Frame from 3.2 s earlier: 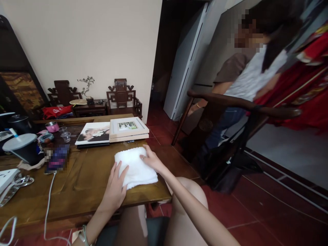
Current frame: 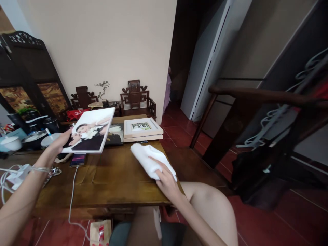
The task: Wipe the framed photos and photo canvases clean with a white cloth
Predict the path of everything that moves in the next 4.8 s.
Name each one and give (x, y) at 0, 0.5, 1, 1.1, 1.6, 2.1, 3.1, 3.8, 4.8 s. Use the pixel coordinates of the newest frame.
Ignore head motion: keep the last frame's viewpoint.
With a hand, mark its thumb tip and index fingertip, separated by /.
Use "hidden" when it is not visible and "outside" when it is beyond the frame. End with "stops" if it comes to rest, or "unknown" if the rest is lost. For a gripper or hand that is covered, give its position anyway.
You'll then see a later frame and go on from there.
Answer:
white folded cloth: (152, 162) (154, 163) (157, 164) (157, 165) (156, 171) (156, 168) (153, 171) (158, 189) (156, 187)
wedding couple photo canvas: hidden (113, 180) (129, 176) (132, 175) (130, 168) (134, 168) (130, 170) stops

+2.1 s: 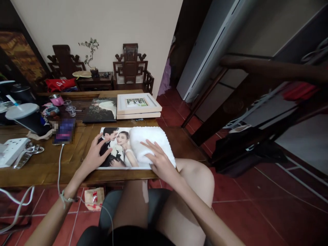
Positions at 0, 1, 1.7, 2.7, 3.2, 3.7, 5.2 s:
white folded cloth: (151, 146) (148, 150) (153, 167) (151, 166) (143, 134) (147, 152) (151, 171)
right hand: (156, 162)/(142, 159) (160, 168)/(138, 166) (162, 185)/(145, 187) (166, 190)/(148, 193) (146, 146)/(135, 144) (155, 170)/(140, 169) (157, 191)/(147, 194)

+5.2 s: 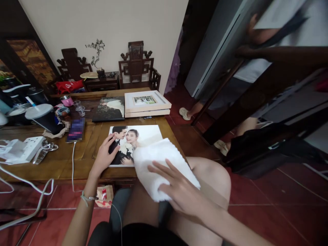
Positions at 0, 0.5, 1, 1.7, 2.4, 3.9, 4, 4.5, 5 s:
white folded cloth: (163, 169) (152, 129) (161, 159) (160, 150) (161, 145) (159, 140) (161, 150) (154, 132) (159, 153)
right hand: (170, 189)/(159, 191) (150, 135)/(142, 132) (173, 180)/(159, 182) (166, 168)/(154, 166) (163, 162)/(152, 160) (160, 156)/(150, 152) (162, 168)/(151, 165) (153, 142)/(144, 138) (165, 174)/(153, 172)

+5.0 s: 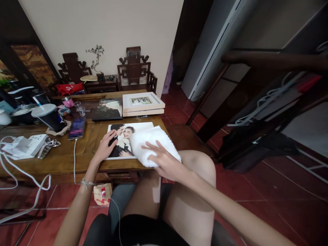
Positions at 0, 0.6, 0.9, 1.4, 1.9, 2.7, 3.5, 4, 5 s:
white folded cloth: (153, 146) (157, 136) (157, 135) (158, 149) (151, 126) (149, 125) (136, 124) (141, 140) (147, 131)
right hand: (159, 164)/(148, 164) (157, 148)/(148, 146) (158, 147)/(149, 144) (165, 167)/(154, 168) (150, 134)/(143, 131) (147, 132)/(141, 130) (131, 133)/(125, 129) (143, 154)/(133, 153) (139, 141)/(134, 137)

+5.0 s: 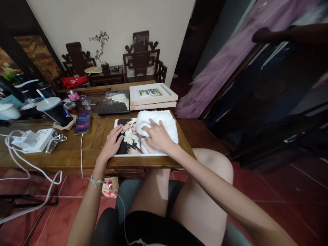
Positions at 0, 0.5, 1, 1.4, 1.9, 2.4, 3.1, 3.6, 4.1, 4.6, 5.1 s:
white folded cloth: (157, 126) (148, 148) (129, 118) (159, 118) (164, 148) (163, 124) (160, 116) (170, 152) (160, 117) (165, 151) (158, 116)
right hand: (148, 137)/(142, 132) (155, 167)/(143, 165) (123, 123)/(120, 124) (152, 125)/(148, 124) (174, 169)/(163, 170) (158, 138)/(153, 136) (153, 122)/(151, 123) (179, 175)/(167, 176) (155, 123)/(150, 122) (170, 174)/(160, 175) (153, 124)/(148, 124)

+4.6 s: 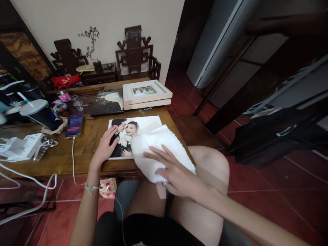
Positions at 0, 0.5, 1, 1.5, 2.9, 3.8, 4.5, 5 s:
white folded cloth: (160, 153) (152, 116) (152, 140) (149, 127) (158, 128) (158, 128) (156, 117) (155, 135)
right hand: (166, 176)/(156, 178) (148, 125)/(142, 125) (155, 157)/(143, 157) (144, 140)/(137, 137) (152, 138)/(146, 136) (155, 138)/(147, 137) (149, 123)/(144, 123) (160, 148)/(148, 152)

